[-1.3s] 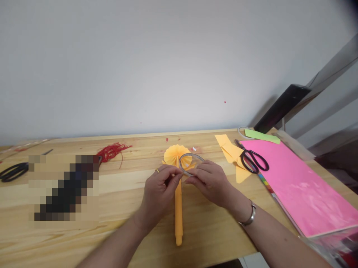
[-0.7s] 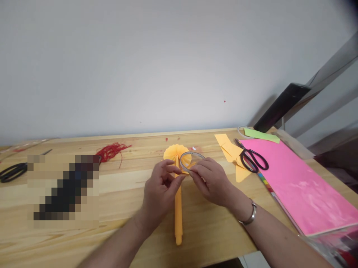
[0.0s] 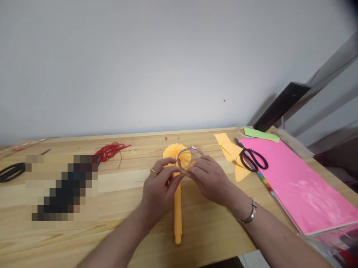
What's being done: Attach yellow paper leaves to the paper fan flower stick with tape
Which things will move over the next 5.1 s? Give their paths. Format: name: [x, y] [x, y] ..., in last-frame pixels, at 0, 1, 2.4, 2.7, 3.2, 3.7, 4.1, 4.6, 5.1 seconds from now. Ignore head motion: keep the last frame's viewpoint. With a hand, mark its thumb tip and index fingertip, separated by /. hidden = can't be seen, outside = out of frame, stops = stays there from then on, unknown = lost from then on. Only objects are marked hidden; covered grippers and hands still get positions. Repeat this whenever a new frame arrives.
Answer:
thin tape roll: [190, 160] [166, 155] [170, 155] [172, 155] [175, 158] [176, 158] [175, 157] [175, 155] [146, 153]
black-handled scissors: [250, 156] [244, 154] [192, 169] [192, 169] [192, 168] [193, 168] [193, 168] [193, 167] [195, 165]
left hand: [179, 174]/[180, 170] [172, 165]/[175, 164] [171, 163]/[172, 158] [173, 165]/[175, 161] [178, 168]/[180, 167] [177, 167]/[180, 166] [176, 167]/[179, 166] [177, 168]/[179, 166] [150, 159]/[155, 154]
right hand: [191, 172]/[189, 177] [246, 155]/[250, 156] [189, 173]/[196, 162] [189, 173]/[195, 162] [190, 172]/[197, 163] [189, 173]/[196, 163] [190, 172]/[197, 162] stops

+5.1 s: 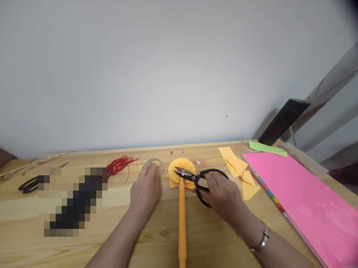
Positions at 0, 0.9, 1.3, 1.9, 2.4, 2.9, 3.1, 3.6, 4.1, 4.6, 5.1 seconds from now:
thin tape roll: [153, 167] [155, 174] stops
black-handled scissors: [200, 181] [197, 185] [197, 185] [222, 165] [225, 169] [224, 169] [229, 173] stops
small white piece of tape: [183, 173] [180, 178] [177, 178] [172, 175] [176, 178] [178, 179] [178, 180] [184, 185] [183, 184] [182, 182] [184, 185]
left hand: [156, 173]/[161, 169] [172, 182]/[178, 178] [171, 181]/[175, 179] [171, 175]/[171, 179] [176, 179]/[177, 183] [178, 179]/[178, 184] [178, 180]/[178, 186] [183, 185]/[182, 189] [183, 184]/[182, 188] [181, 181]/[180, 187] [183, 184]/[181, 188]
right hand: [196, 186]/[204, 176] [194, 190]/[200, 182] [194, 189]/[200, 182] [221, 168]/[224, 170] [228, 172]/[229, 176] [228, 171]/[229, 175] [207, 172]/[206, 178] [186, 178]/[186, 184] [186, 184]/[191, 188] [188, 182]/[188, 182] [189, 182]/[192, 188]

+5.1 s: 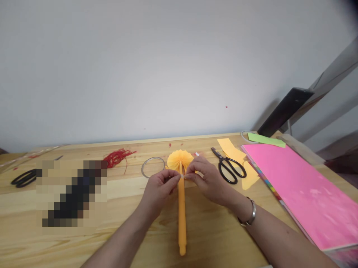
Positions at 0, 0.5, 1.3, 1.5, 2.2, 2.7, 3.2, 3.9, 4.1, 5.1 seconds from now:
yellow paper fan flower on a stick: [182, 194] [182, 194] [184, 192] [191, 178] [190, 172] [191, 171] [189, 173] [189, 174] [189, 174] [190, 167]
small white piece of tape: [182, 176] [162, 161] [169, 165] [169, 164] [169, 164] [167, 162] [168, 164] [170, 164] [171, 165] [162, 159]
left hand: [182, 175]/[180, 179] [163, 163]/[163, 166] [169, 165]/[168, 166] [170, 165]/[168, 167] [168, 165]/[167, 164] [166, 163]/[165, 164] [169, 164]/[168, 164] [168, 164]/[167, 164] [171, 165]/[169, 165] [161, 161]/[161, 159]
right hand: [188, 173]/[191, 179] [219, 147]/[214, 141] [182, 184]/[189, 189] [190, 175]/[196, 182] [190, 173]/[195, 179] [192, 172]/[197, 177] [190, 175]/[195, 179] [189, 176]/[195, 181] [190, 177]/[195, 181] [193, 172]/[197, 175]

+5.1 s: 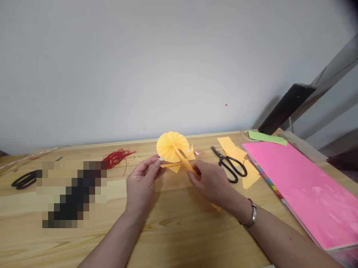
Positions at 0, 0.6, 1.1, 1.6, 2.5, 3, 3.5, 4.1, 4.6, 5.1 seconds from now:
yellow paper fan flower on a stick: [189, 167] [189, 160] [187, 161] [190, 166] [193, 171] [196, 173] [197, 172] [195, 173] stops
small white piece of tape: [161, 159] [167, 163] [173, 167] hidden hidden hidden [180, 172] [179, 171] [180, 175] [181, 175]
left hand: [159, 161]/[159, 159] [166, 164]/[165, 163] [172, 168]/[172, 168] [178, 172]/[179, 174] [178, 176]/[181, 176] [181, 181]/[186, 181] [178, 173]/[178, 175] [177, 172]/[177, 172] [180, 174]/[181, 175] [181, 175]/[181, 177]
right hand: [193, 171]/[197, 175] [194, 167]/[192, 163] [195, 171]/[185, 153] [191, 168]/[187, 159] [188, 163]/[187, 179] [186, 165]/[190, 177] [187, 166]/[191, 178] [183, 171]/[191, 184] stops

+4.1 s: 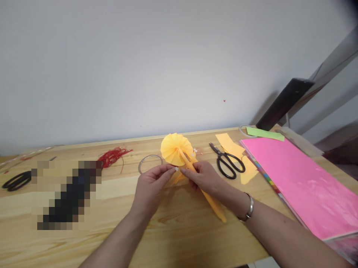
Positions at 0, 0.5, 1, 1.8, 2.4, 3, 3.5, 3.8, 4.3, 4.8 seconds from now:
left hand: [175, 169]/[175, 170] [178, 172]/[179, 172] [179, 172]/[179, 175] [179, 173]/[179, 178] stops

